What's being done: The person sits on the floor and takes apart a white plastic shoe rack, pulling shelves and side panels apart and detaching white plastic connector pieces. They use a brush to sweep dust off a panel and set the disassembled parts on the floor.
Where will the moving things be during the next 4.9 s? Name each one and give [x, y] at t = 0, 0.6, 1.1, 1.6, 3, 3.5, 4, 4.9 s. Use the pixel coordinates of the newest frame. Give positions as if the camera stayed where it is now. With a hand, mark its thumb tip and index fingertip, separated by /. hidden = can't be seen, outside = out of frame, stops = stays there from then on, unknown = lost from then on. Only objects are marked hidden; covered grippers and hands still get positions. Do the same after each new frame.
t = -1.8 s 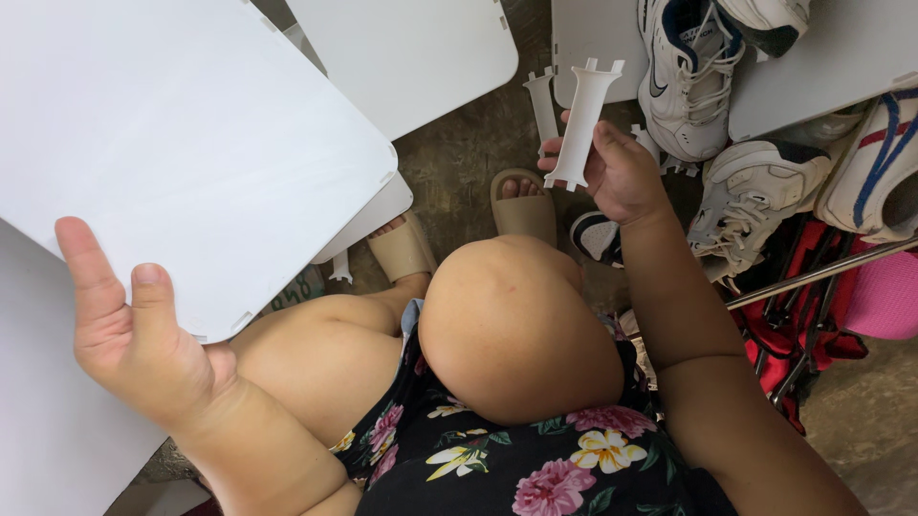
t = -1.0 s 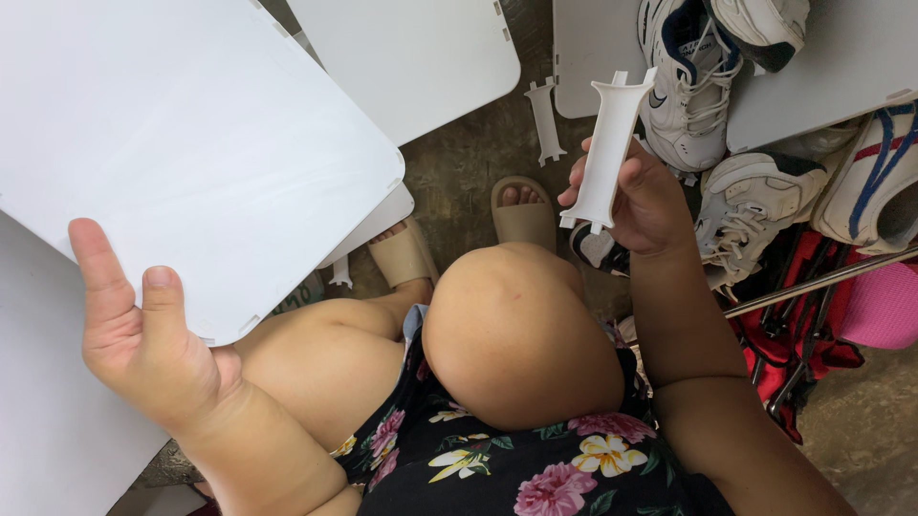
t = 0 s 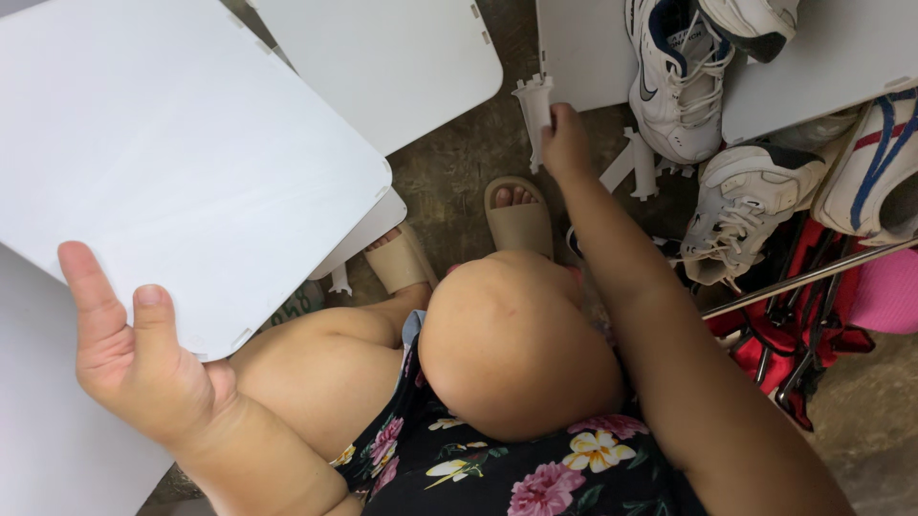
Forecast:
white square plastic shelf panel: [165, 161] [169, 153] [169, 151] [164, 144] [146, 153] [156, 146] [164, 149] [165, 161]
wide white plastic connector: [618, 168] [614, 168] [600, 170] [586, 154] [576, 99] hidden hidden hidden
narrow white plastic connector: [644, 165] [644, 165] [644, 165] [644, 165] [644, 165] [644, 165] [644, 165] [618, 156]
left hand: [160, 292]/[79, 248] [161, 289]/[83, 245] [177, 276]/[100, 234] [176, 274]/[99, 230] [172, 265]/[95, 226] [181, 275]/[111, 233] [162, 300]/[79, 254] [146, 300]/[64, 257]
right hand: [538, 116]/[548, 94] [593, 171]/[637, 169] [584, 172]/[575, 163] [607, 159]/[563, 158] [562, 117]/[575, 92] unknown

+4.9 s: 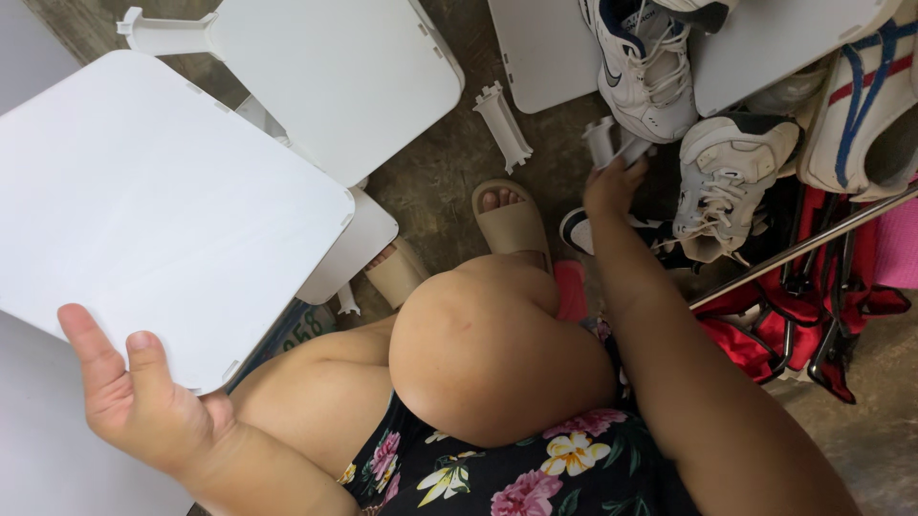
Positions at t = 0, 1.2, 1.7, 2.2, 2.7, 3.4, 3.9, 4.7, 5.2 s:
narrow white plastic connector: [601, 146] [555, 111] [536, 129] [555, 137] [606, 130] [607, 134] [511, 123] [507, 130] [507, 130]
narrow white plastic connector: hidden [538, 164] [538, 164] [538, 164] [538, 164] [538, 164] [538, 164] [561, 152] [570, 142]
left hand: [150, 344]/[75, 314] [147, 337]/[66, 303] [151, 336]/[76, 306] [151, 339]/[74, 306] [155, 336]/[75, 304] [152, 331]/[71, 297] stops
right hand: [593, 158]/[620, 145] [563, 154]/[552, 133] [535, 196]/[540, 158] [536, 201]/[577, 148] [569, 197]/[619, 139] [564, 195]/[609, 141] [521, 159]/[536, 128] [562, 148]/[571, 133] [584, 151]/[583, 134]

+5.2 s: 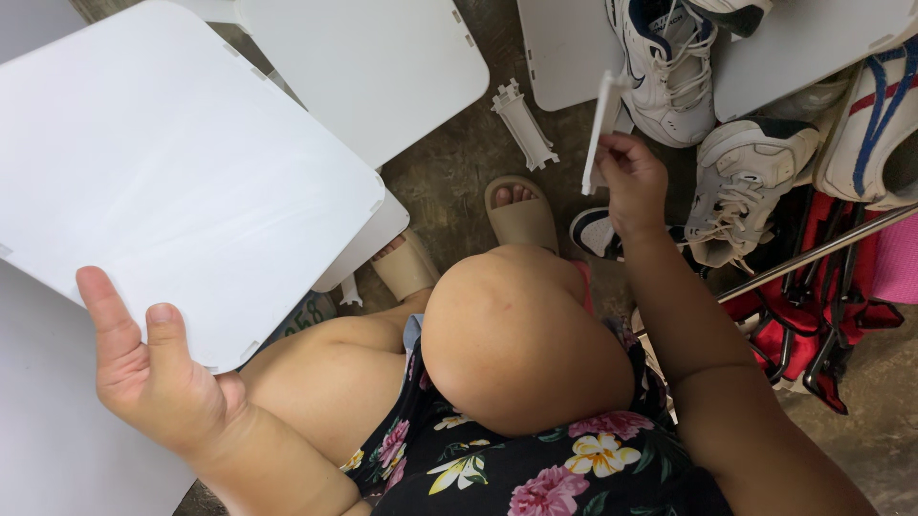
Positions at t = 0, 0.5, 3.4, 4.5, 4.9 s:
narrow white plastic connector: [602, 132] [560, 138] [528, 120] stops
wide white plastic connector: [624, 120] [624, 120] [624, 120] [630, 142] [605, 136]
right hand: [599, 150]/[600, 133] [571, 169]/[556, 148] unknown

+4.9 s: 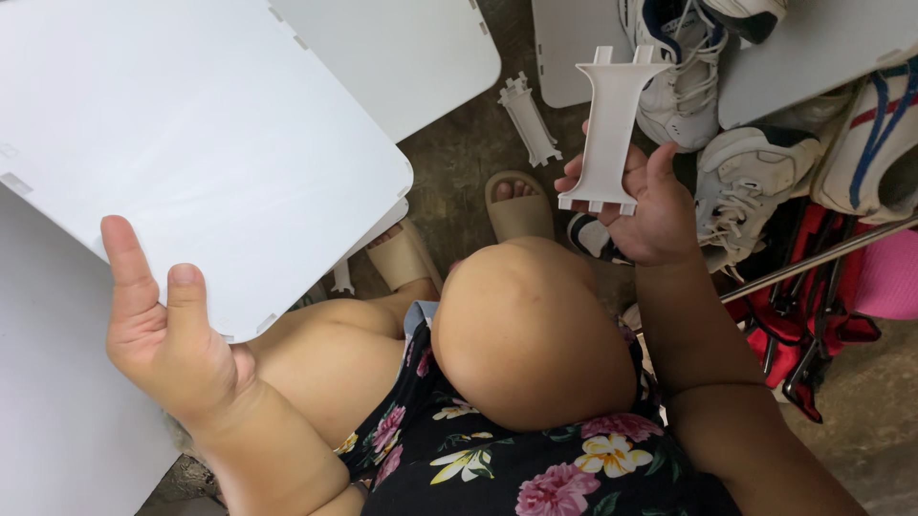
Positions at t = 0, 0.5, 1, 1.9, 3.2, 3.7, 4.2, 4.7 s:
white square plastic shelf panel: [179, 136] [173, 127] [150, 126] [120, 161] [154, 172] [163, 205] [160, 204] [143, 207]
wide white plastic connector: [610, 133] [602, 128] [599, 123] [583, 131] [564, 103] stops
left hand: [193, 267]/[121, 223] [200, 260]/[131, 218] [197, 250]/[125, 210] [158, 272]/[76, 240] [147, 268]/[111, 245] [153, 290]/[122, 271] [137, 309]/[99, 286] [118, 333]/[63, 302]
right hand: [680, 143]/[592, 129] [645, 152]/[587, 127] [609, 160]/[587, 118] [591, 132]/[598, 117] outside unknown

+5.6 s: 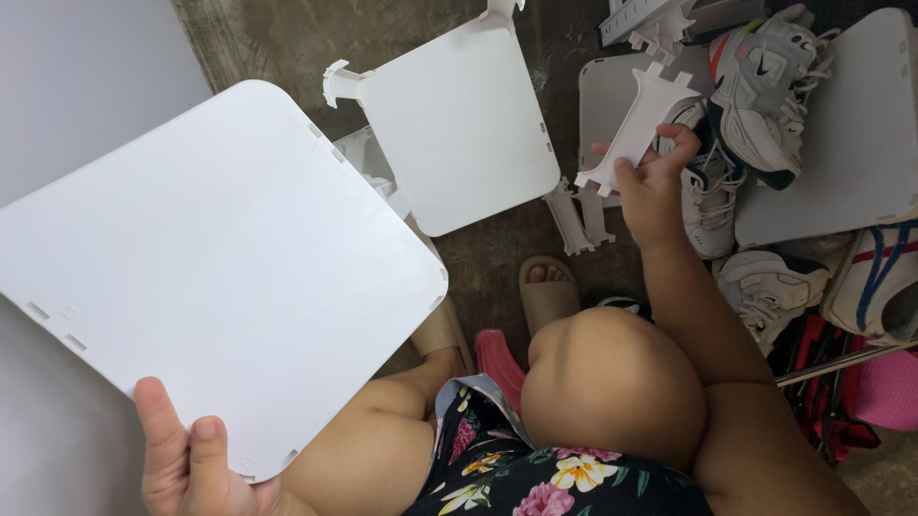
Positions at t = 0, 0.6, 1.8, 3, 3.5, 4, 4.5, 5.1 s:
white square plastic shelf panel: [222, 280] [209, 291] [222, 306] [229, 292] [247, 275] [243, 281] [266, 269] [387, 235]
wide white plastic connector: [594, 214] [594, 214] [594, 214] [631, 178] hidden hidden hidden hidden
wide white plastic connector: [638, 129] [640, 219] [642, 209] [634, 217] hidden hidden hidden hidden
wide white plastic connector: hidden hidden hidden hidden hidden hidden [703, 73] [595, 153]
left hand: [217, 419]/[160, 381] [161, 443]/[133, 393] [248, 432]/[224, 378] [206, 423]/[155, 375] [228, 416]/[184, 371] [225, 424]/[185, 382] [248, 413]/[200, 359] [372, 344]/[330, 284]
right hand: [618, 163]/[651, 132] [628, 224]/[639, 214] [612, 232]/[643, 215] [627, 222]/[655, 200] unknown

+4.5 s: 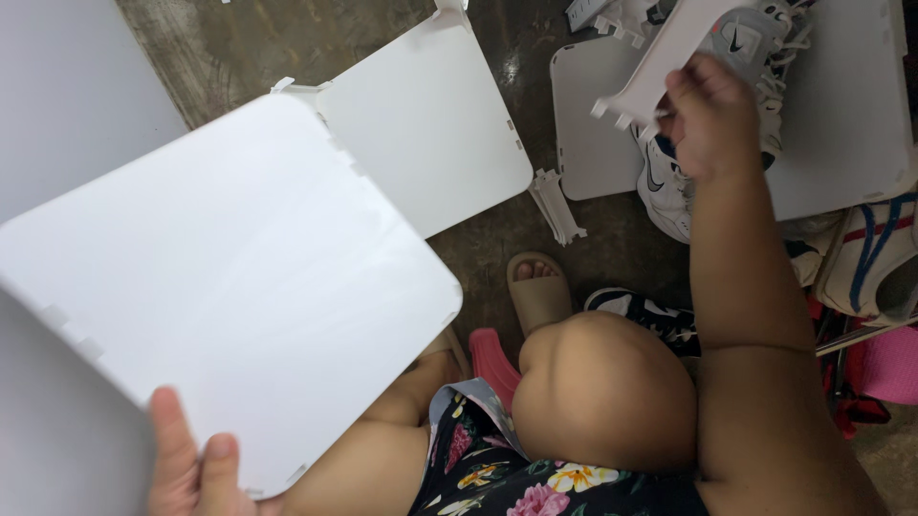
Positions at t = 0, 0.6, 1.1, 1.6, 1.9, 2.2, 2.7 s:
white square plastic shelf panel: [237, 294] [349, 254] [337, 255] [289, 254] [293, 263] [288, 260] [290, 254]
wide white plastic connector: [666, 57] [561, 149] [538, 161] [583, 144] [583, 143] [683, 69] hidden
left hand: [229, 437]/[177, 389] [343, 362]/[296, 307] [332, 363]/[284, 308] [290, 368]/[239, 320] [284, 378]/[235, 329] [287, 385]/[237, 334] [286, 385]/[236, 337]
right hand: [675, 75]/[669, 55] [580, 168]/[563, 157] [561, 177]/[544, 164] [597, 160]/[587, 156] [585, 165]/[591, 134] [647, 115]/[691, 62] outside

